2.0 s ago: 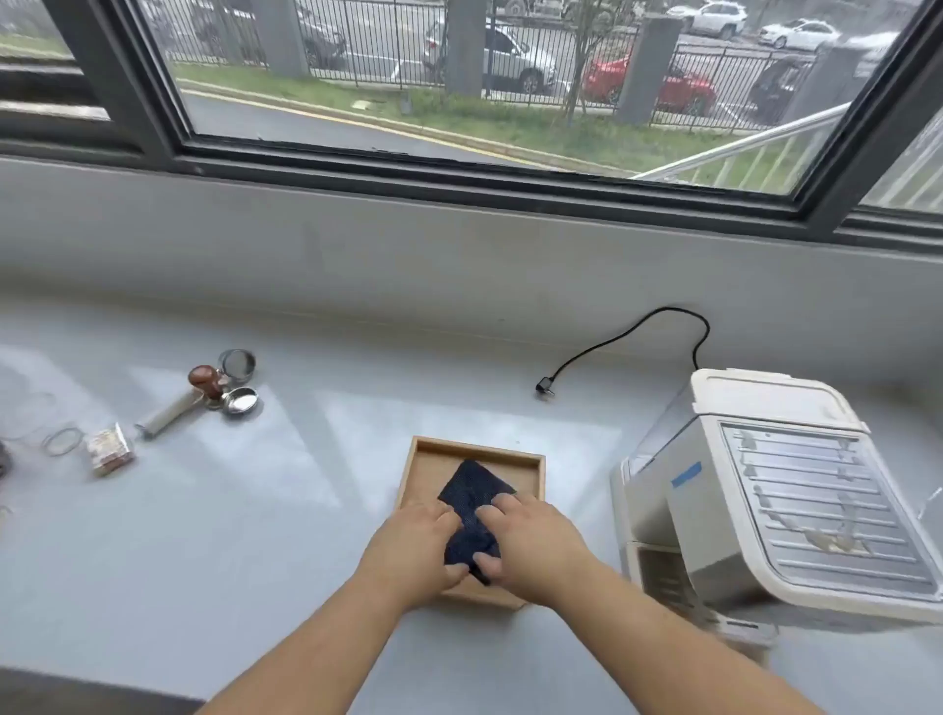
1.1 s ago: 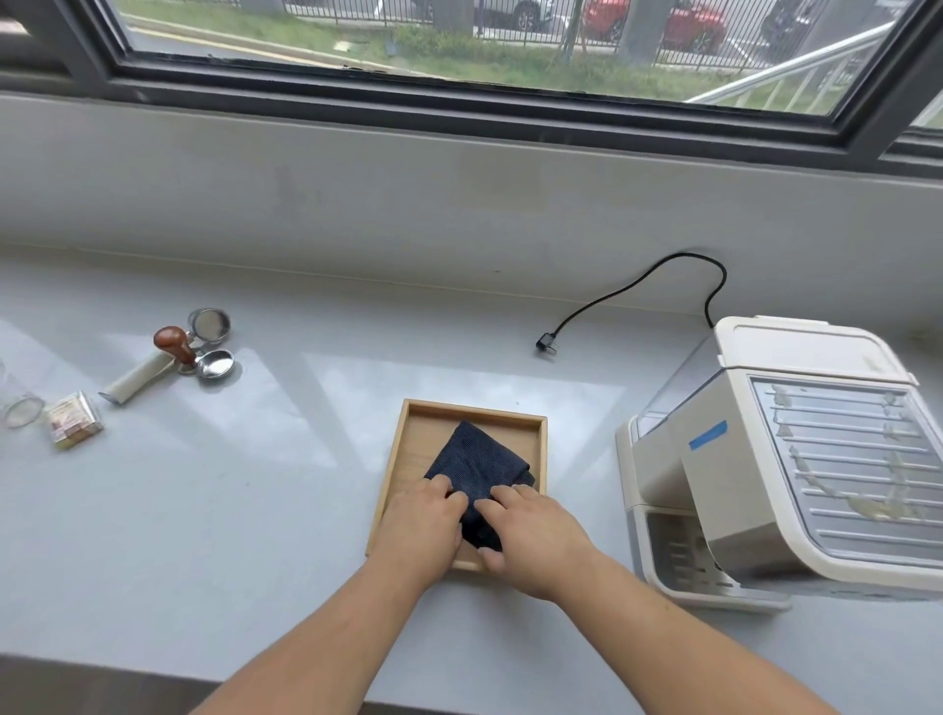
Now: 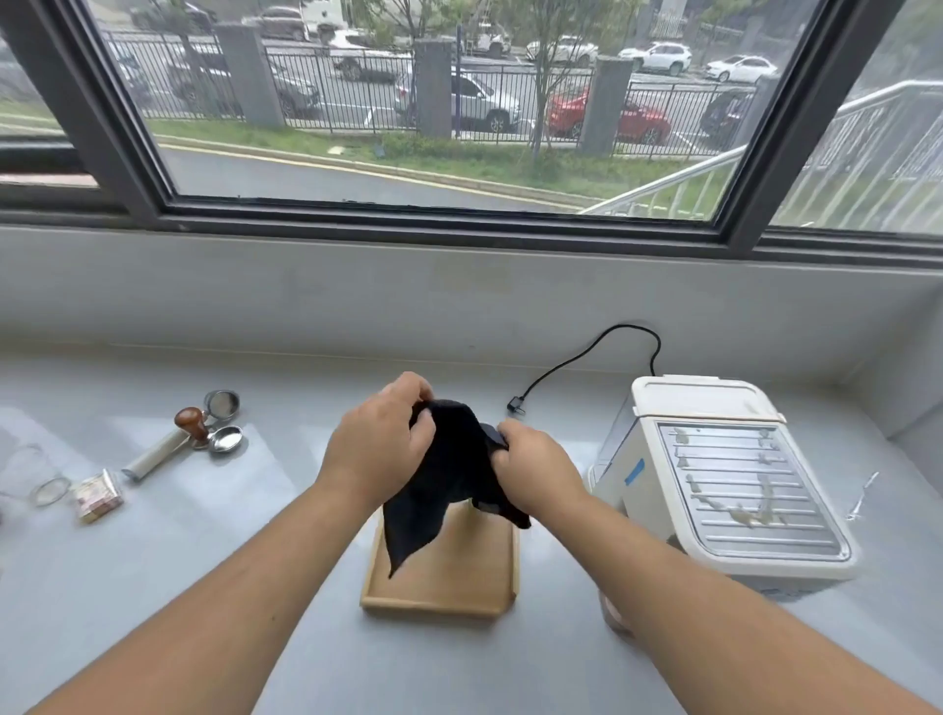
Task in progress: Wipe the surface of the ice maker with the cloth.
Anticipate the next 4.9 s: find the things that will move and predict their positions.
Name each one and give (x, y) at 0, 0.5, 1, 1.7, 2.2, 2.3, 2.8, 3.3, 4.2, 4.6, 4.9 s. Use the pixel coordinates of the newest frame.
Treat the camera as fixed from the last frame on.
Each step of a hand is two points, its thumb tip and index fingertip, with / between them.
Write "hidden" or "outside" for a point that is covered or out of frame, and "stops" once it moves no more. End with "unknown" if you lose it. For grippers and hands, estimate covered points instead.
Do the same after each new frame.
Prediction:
dark blue cloth: (446, 472) (529, 392) (666, 317) (748, 382) (703, 417) (690, 418) (676, 411) (690, 422) (774, 496) (737, 416) (694, 391)
left hand: (422, 409)/(425, 404) (447, 340)/(456, 343) (579, 262)/(576, 263) (678, 365)/(658, 365) (727, 482)/(661, 414) (745, 489)/(659, 413) (754, 509)/(670, 412) (776, 536)/(656, 410) (798, 556)/(706, 423) (801, 553)/(702, 414) (795, 541)/(693, 414)
right hand: (502, 449)/(507, 457) (606, 339)/(584, 332) (792, 233)/(761, 240) (833, 310)/(826, 325) (715, 407)/(702, 384) (704, 407)/(692, 390) (684, 391)/(684, 391) (698, 420)/(706, 417) (790, 499)/(784, 488) (761, 414)/(753, 408) (717, 385)/(705, 379)

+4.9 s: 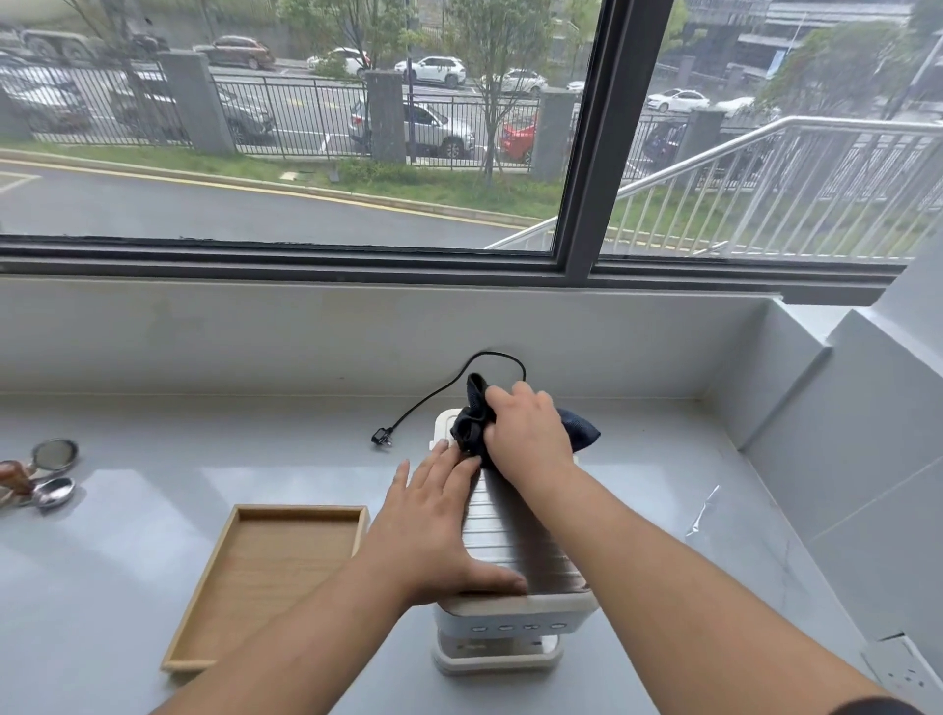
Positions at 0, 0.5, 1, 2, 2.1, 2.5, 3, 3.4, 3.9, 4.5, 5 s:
dark blue cloth: (480, 425) (467, 463) (494, 508) (547, 401) (551, 399) (588, 445) (588, 500) (611, 581) (506, 642) (405, 597) (414, 538)
left hand: (525, 576)/(475, 448) (516, 539)/(438, 435) (519, 573)/(467, 442) (512, 535)/(478, 449) (506, 526)/(478, 452) (507, 522)/(501, 466) (508, 522)/(500, 468) (507, 523)/(498, 469) (485, 530)/(477, 503) (417, 530)/(405, 548) (427, 503)/(406, 486)
right hand: (503, 417)/(496, 412) (470, 478)/(475, 473) (495, 541)/(515, 539) (573, 413)/(563, 415) (575, 409)/(564, 412) (580, 460)/(569, 450) (610, 521)/(597, 499) (622, 626)/(616, 596) (500, 676)/(510, 668) (368, 638)/(369, 619) (436, 542)/(434, 540)

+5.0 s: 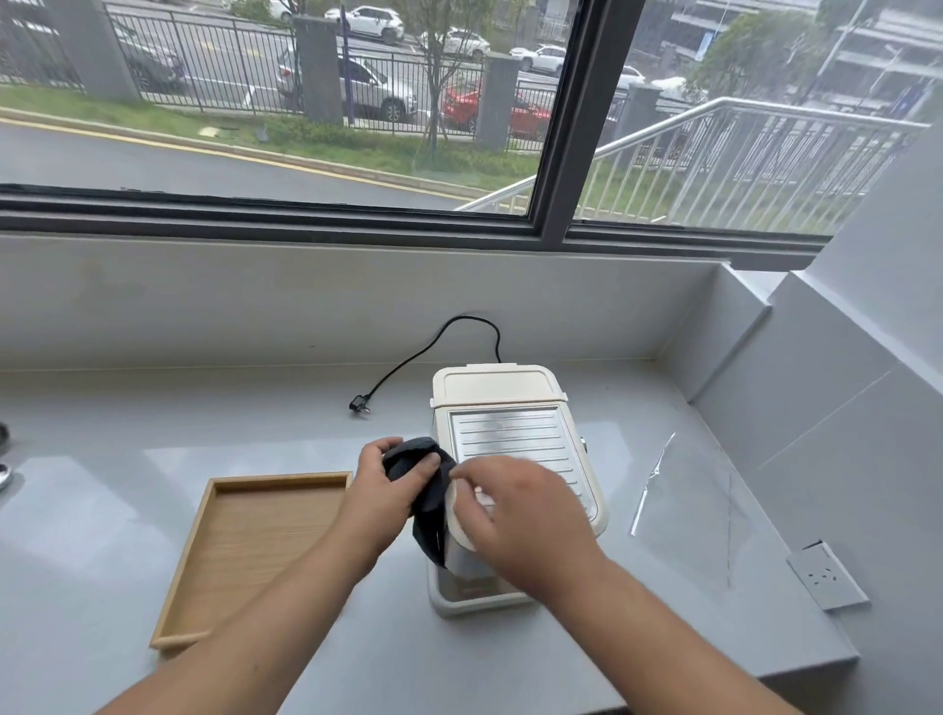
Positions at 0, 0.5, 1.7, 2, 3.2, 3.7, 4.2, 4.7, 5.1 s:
dark blue cloth: (424, 489) (413, 428) (416, 487) (418, 530) (526, 603) (542, 574) (555, 607) (524, 552) (522, 497)
left hand: (438, 455)/(409, 443) (420, 395)/(413, 389) (410, 472)/(415, 458) (402, 541)/(412, 529) (521, 627)/(542, 601) (590, 618)/(586, 602) (659, 535)/(651, 529) (596, 461)/(566, 431) (597, 458)/(566, 424)
right hand: (461, 485)/(454, 485) (491, 491)/(491, 435) (490, 493)/(489, 435) (488, 491)/(490, 435) (570, 637)/(560, 622) (575, 600)/(564, 577) (572, 566)/(571, 560) (575, 549)/(553, 526) (557, 499)/(542, 485)

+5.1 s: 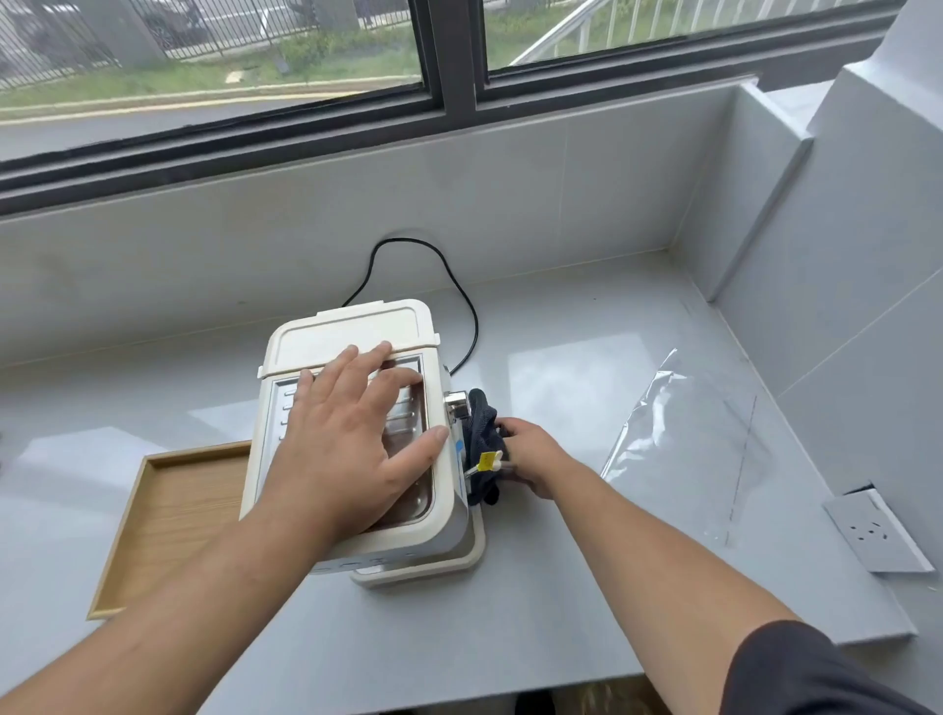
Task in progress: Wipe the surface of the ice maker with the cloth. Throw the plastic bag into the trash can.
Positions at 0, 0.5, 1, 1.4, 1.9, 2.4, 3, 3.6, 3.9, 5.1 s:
dark blue cloth: (480, 442) (467, 394) (466, 335) (406, 348) (359, 389) (359, 403) (339, 388) stops
left hand: (436, 429)/(420, 379) (439, 429)/(419, 377) (437, 429)/(402, 364) (396, 412)/(366, 377) (309, 455)/(295, 360) (262, 389)/(261, 340) (508, 448)/(506, 349) (703, 467)/(682, 385) (720, 478)/(702, 404) (667, 501)/(661, 468)
right hand: (492, 451)/(477, 436) (470, 388)/(454, 375) (457, 341)/(440, 321) (394, 358)/(367, 332) (319, 433)/(320, 408) (324, 415)/(348, 353) (531, 436)/(580, 361) (720, 453)/(768, 387) (734, 466)/(775, 404) (687, 500)/(710, 448)

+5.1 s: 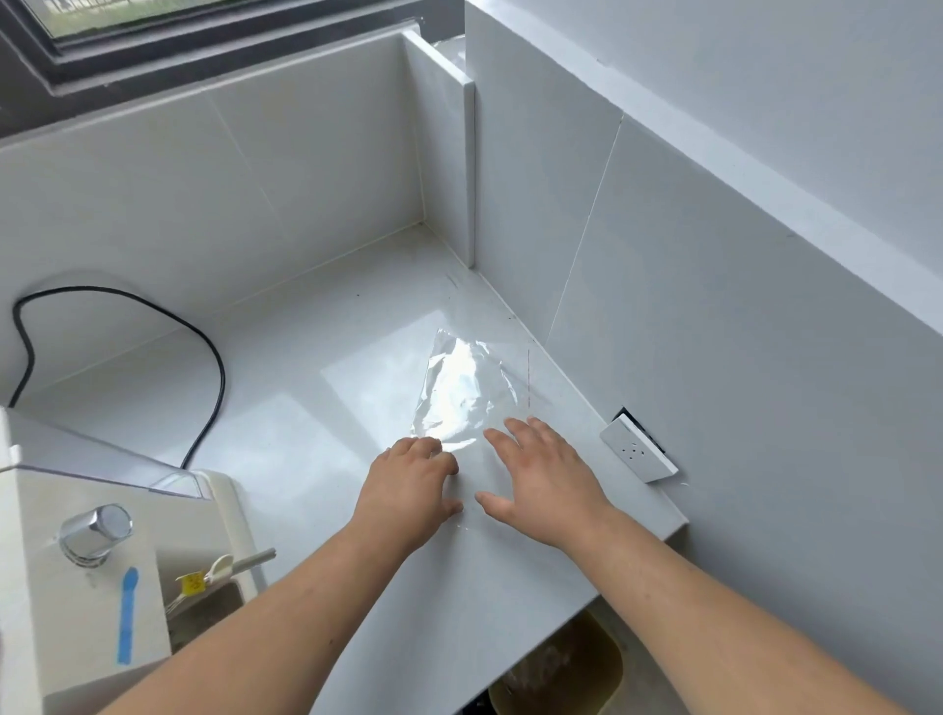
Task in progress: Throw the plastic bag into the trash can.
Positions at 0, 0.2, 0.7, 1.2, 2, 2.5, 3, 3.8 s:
clear plastic bag: (471, 401) (471, 401) (474, 408) (472, 400) (412, 379) (463, 366) (489, 337) (578, 450)
left hand: (465, 496)/(455, 461) (459, 493)/(452, 473) (444, 472)/(443, 475) (450, 468)/(432, 444) (270, 347)/(286, 349) (96, 385)/(145, 348) (10, 651)/(62, 517) (15, 594)/outside
right hand: (478, 490)/(491, 425) (474, 495)/(485, 430) (475, 503)/(482, 445) (497, 450)/(500, 457) (411, 386)/(538, 274) (459, 431)/(461, 417) (470, 492)/(436, 432) outside

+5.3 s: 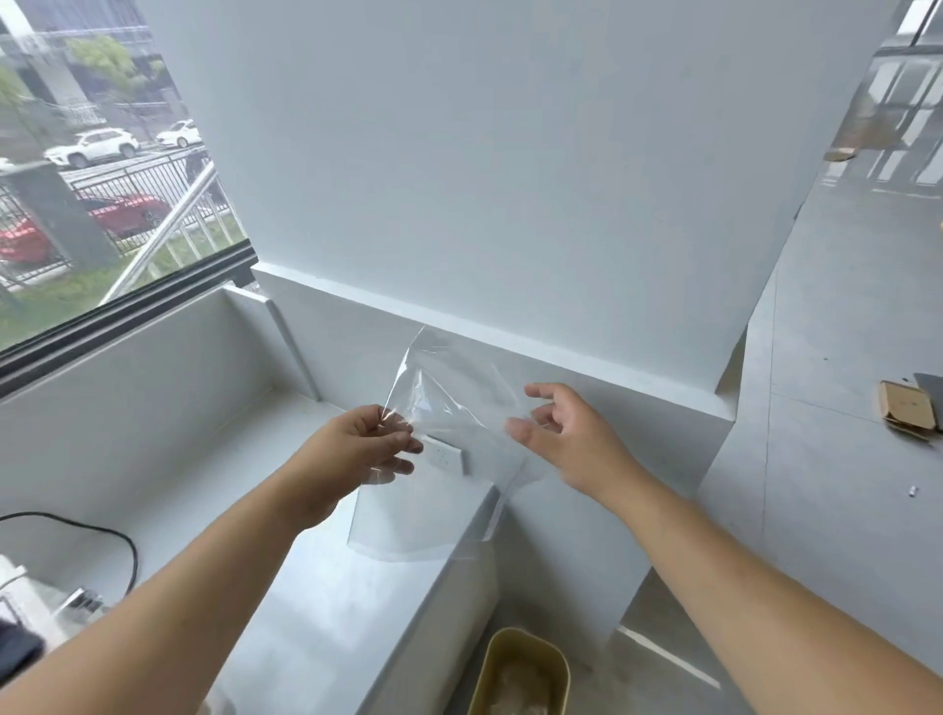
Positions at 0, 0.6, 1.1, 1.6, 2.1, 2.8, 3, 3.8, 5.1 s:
clear plastic bag: (439, 450) (460, 484) (503, 583) (476, 636) (475, 617) (497, 635) (496, 642) (497, 667) (478, 666)
left hand: (407, 439)/(407, 436) (412, 462)/(412, 471) (432, 544)/(442, 544) (447, 579)/(461, 563) (471, 578)/(480, 570) (445, 608)/(441, 556) (445, 605)/(441, 554) stops
right hand: (507, 417)/(524, 388) (510, 461)/(493, 455) (569, 573)/(552, 568) (545, 618)/(533, 603) (497, 604)/(497, 592) (504, 656)/(506, 652) (493, 669)/(505, 655) (484, 686)/(499, 669) (483, 645)/(510, 603)

